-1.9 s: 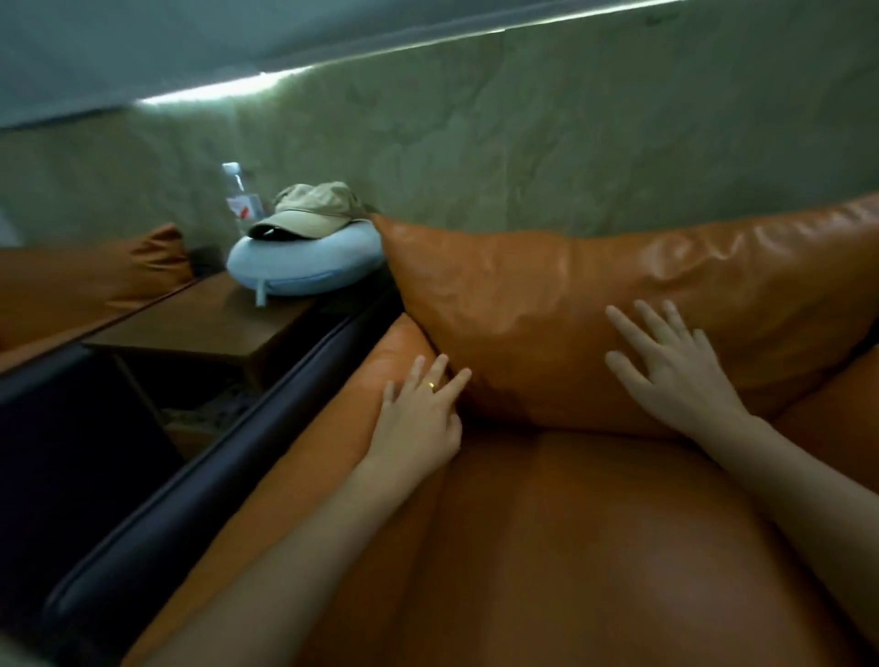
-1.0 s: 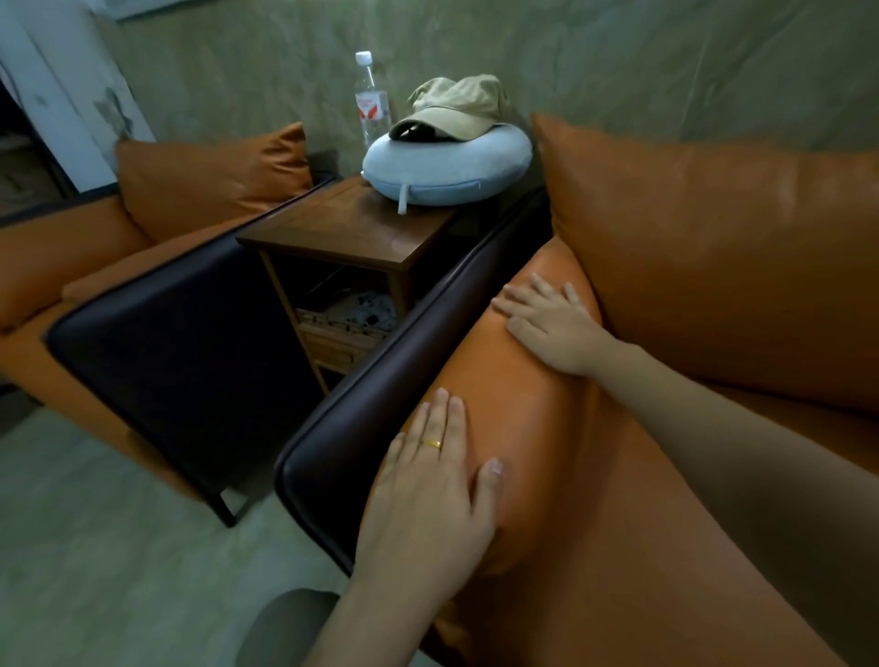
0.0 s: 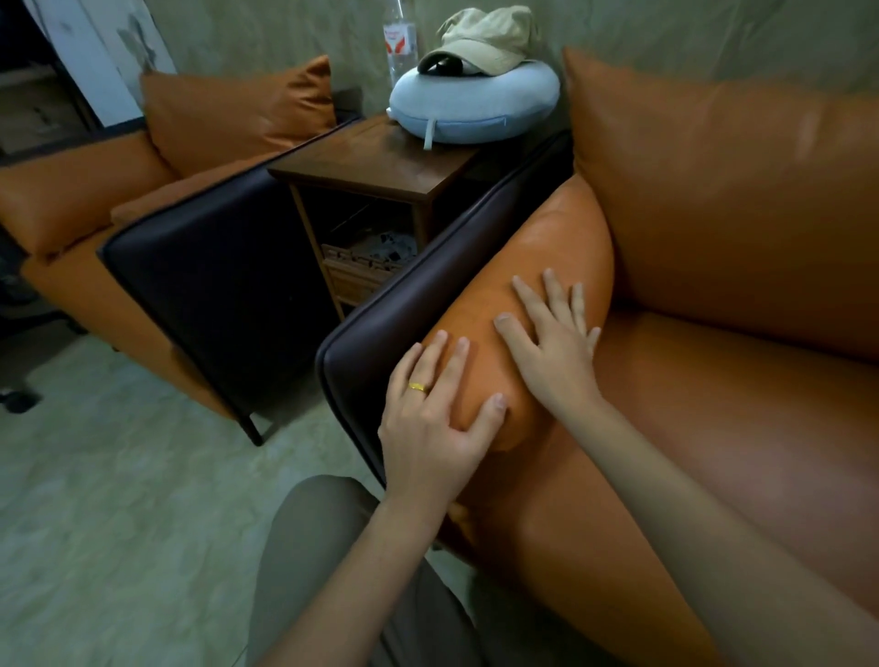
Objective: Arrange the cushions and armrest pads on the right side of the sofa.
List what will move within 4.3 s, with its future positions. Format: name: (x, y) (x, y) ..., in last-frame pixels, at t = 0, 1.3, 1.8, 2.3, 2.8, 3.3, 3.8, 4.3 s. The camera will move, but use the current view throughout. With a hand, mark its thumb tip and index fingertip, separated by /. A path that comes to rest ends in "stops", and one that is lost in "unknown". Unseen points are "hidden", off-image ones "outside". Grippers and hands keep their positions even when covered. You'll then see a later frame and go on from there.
left hand: (497, 393)/(462, 337) (528, 338)/(504, 309) (534, 334)/(506, 299) (841, 381)/(779, 330) outside outside outside outside
right hand: (501, 315)/(513, 276) (561, 327)/(575, 291) (588, 391)/(595, 357) outside outside outside outside outside

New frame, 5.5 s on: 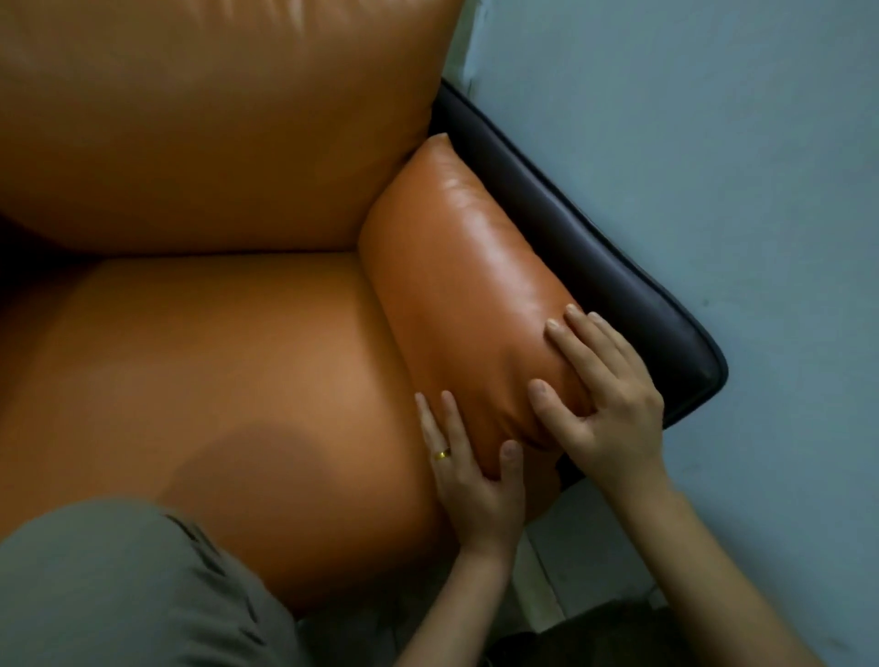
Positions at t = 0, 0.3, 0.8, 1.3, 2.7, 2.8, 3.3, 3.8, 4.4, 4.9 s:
orange leather armrest pad: (474, 303) (476, 290) (463, 286) (476, 287) stops
orange leather seat cushion: (206, 406) (206, 406) (206, 406) (206, 406) (206, 406) (206, 406) (231, 444) (223, 446) (242, 447) (245, 419)
left hand: (506, 436)/(445, 388) (502, 398)/(452, 358) (460, 391)/(419, 339) (257, 542)/(236, 478) outside outside outside outside outside (52, 594)/(43, 519)
right hand: (537, 378)/(554, 321) (520, 344)/(541, 300) (496, 309)/(512, 270) (430, 405)/(458, 334) outside/(4, 562) outside outside outside (167, 604)/(192, 520) (185, 557)/(186, 483)

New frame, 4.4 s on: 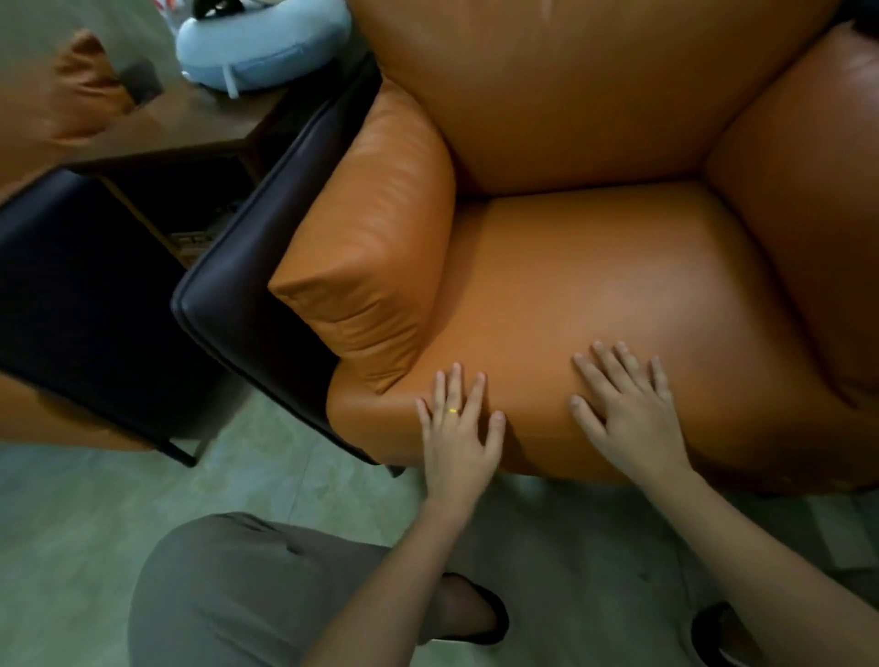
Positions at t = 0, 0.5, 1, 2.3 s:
orange leather seat cushion: (591, 330) (588, 312) (580, 331) (582, 323)
left hand: (497, 410)/(478, 372) (504, 374)/(496, 334) (651, 386)/(633, 340) (551, 370)/(539, 335)
right hand: (575, 396)/(582, 354) (574, 378)/(574, 332) (739, 419)/(797, 396) (649, 366)/(655, 328)

